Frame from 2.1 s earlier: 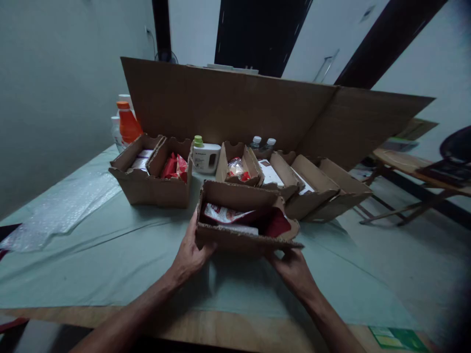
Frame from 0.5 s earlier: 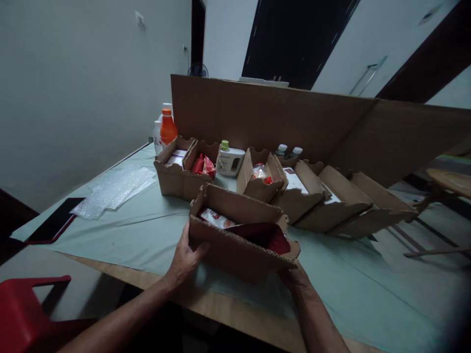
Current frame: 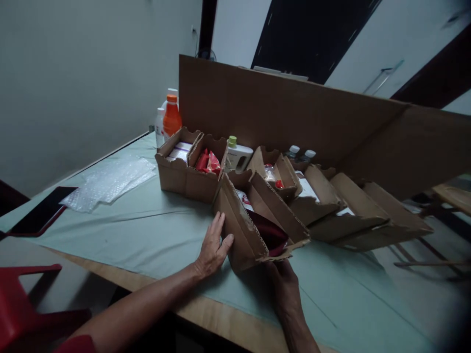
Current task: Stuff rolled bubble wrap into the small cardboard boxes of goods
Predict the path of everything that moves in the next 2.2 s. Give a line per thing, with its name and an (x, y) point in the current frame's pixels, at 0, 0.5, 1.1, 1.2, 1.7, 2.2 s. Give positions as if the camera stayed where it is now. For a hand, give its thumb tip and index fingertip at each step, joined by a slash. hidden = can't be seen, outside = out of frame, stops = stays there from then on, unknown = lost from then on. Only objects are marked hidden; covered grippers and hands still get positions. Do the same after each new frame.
cardboard box with dark red pouch: (258, 223) (251, 214) (252, 213) (250, 214) (237, 200) (238, 181)
left hand: (232, 238)/(226, 216) (223, 227)/(224, 205) (240, 223)/(238, 190) (230, 216)/(226, 189) (213, 233)/(212, 214) (234, 233)/(232, 211)
right hand: (264, 257)/(265, 248) (247, 254)/(250, 250) (245, 256)/(247, 250) (245, 256)/(248, 250) (238, 239)/(241, 243) (246, 239)/(244, 227)

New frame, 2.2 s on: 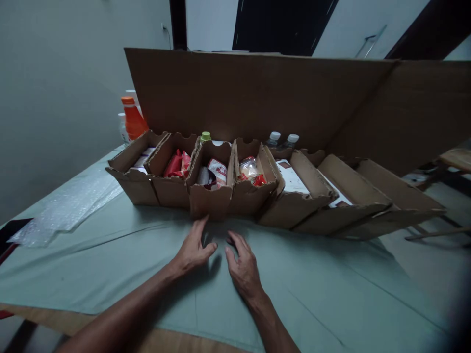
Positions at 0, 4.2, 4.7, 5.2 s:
bubble wrap strip: (63, 209) (63, 209) (63, 201) (66, 237)
left hand: (213, 242)/(211, 216) (151, 232)/(145, 208) (46, 233)/(39, 231) (110, 248)/(114, 251)

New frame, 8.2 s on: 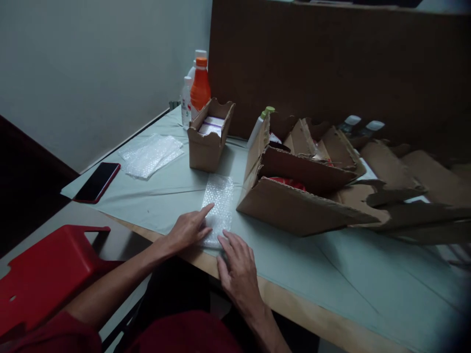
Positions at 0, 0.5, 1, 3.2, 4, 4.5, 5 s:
cardboard box with red snack packets: (300, 196) (300, 196) (300, 196) (312, 198) (318, 195) (305, 199) (307, 201)
bubble wrap strip: (218, 211) (217, 216) (216, 217) (382, 192) (348, 198) (333, 201) (333, 201)
left hand: (206, 228)/(212, 205) (198, 242)/(207, 237) (202, 242)/(208, 228) (263, 201)/(274, 206) (271, 201)/(282, 205) (269, 208)/(255, 179) (273, 210)/(249, 185)
right hand: (224, 255)/(217, 238) (219, 243)/(213, 241) (221, 245)/(215, 239) (414, 202)/(394, 191) (320, 200)/(318, 204) (343, 235)/(345, 220) (344, 241)/(334, 235)

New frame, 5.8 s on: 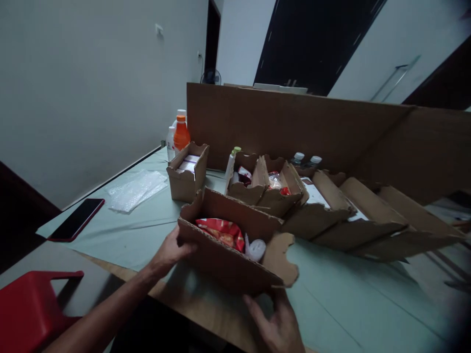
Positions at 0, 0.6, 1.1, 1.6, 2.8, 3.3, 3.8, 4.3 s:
cardboard box with red snack packets: (232, 243) (218, 224) (215, 208) (213, 174) stops
cardboard box with white and purple packs: (188, 172) (188, 172) (188, 172) (188, 172) (188, 172) (185, 194) (195, 230) (241, 220)
right hand: (251, 292)/(255, 279) (239, 251)/(239, 252) (225, 253)/(223, 247) (227, 249)/(223, 246) (227, 251)/(221, 250) (227, 253)/(220, 251) (234, 259)/(231, 250) (253, 247)/(258, 240)

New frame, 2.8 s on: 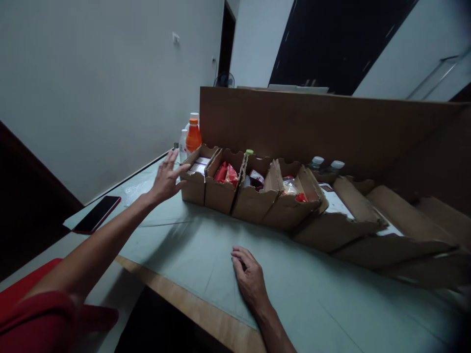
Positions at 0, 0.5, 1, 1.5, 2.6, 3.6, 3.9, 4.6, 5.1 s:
cardboard box with white and purple packs: (198, 174) (196, 197) (204, 232) (251, 225) (254, 219) stops
bubble wrap strip: (140, 190) (140, 190) (140, 190) (140, 190) (140, 190) (171, 248) (207, 279) (226, 279) (226, 281)
left hand: (183, 180)/(187, 173) (194, 203)/(194, 209) (148, 188)/(146, 180) (201, 213)/(216, 211) (181, 249)/(187, 242) (200, 241)/(202, 249) (222, 292)/(228, 284) (207, 293)/(216, 267) (197, 262)/(198, 259)
right hand: (235, 257)/(229, 255) (235, 259)/(229, 256) (243, 266)/(240, 255) (264, 255)/(270, 247) (279, 260)/(280, 256) (227, 278)/(236, 257) (242, 273)/(248, 256) (249, 303)/(246, 280) (260, 278)/(257, 273)

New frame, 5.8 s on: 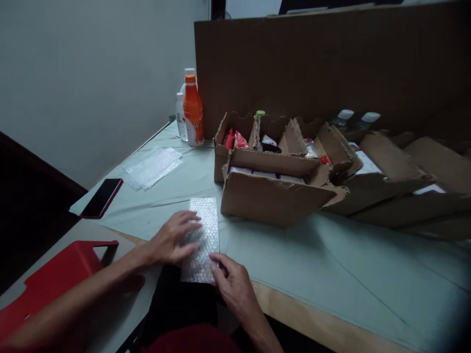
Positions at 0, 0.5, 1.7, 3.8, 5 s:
bubble wrap strip: (202, 239) (202, 226) (193, 234) hidden (253, 247)
left hand: (198, 243)/(206, 224) (190, 245)/(196, 232) (188, 255)/(194, 241) (240, 206)/(255, 202) (248, 258)/(248, 246)
right hand: (213, 263)/(206, 256) (227, 260)/(223, 250) (210, 249)/(202, 244) unknown

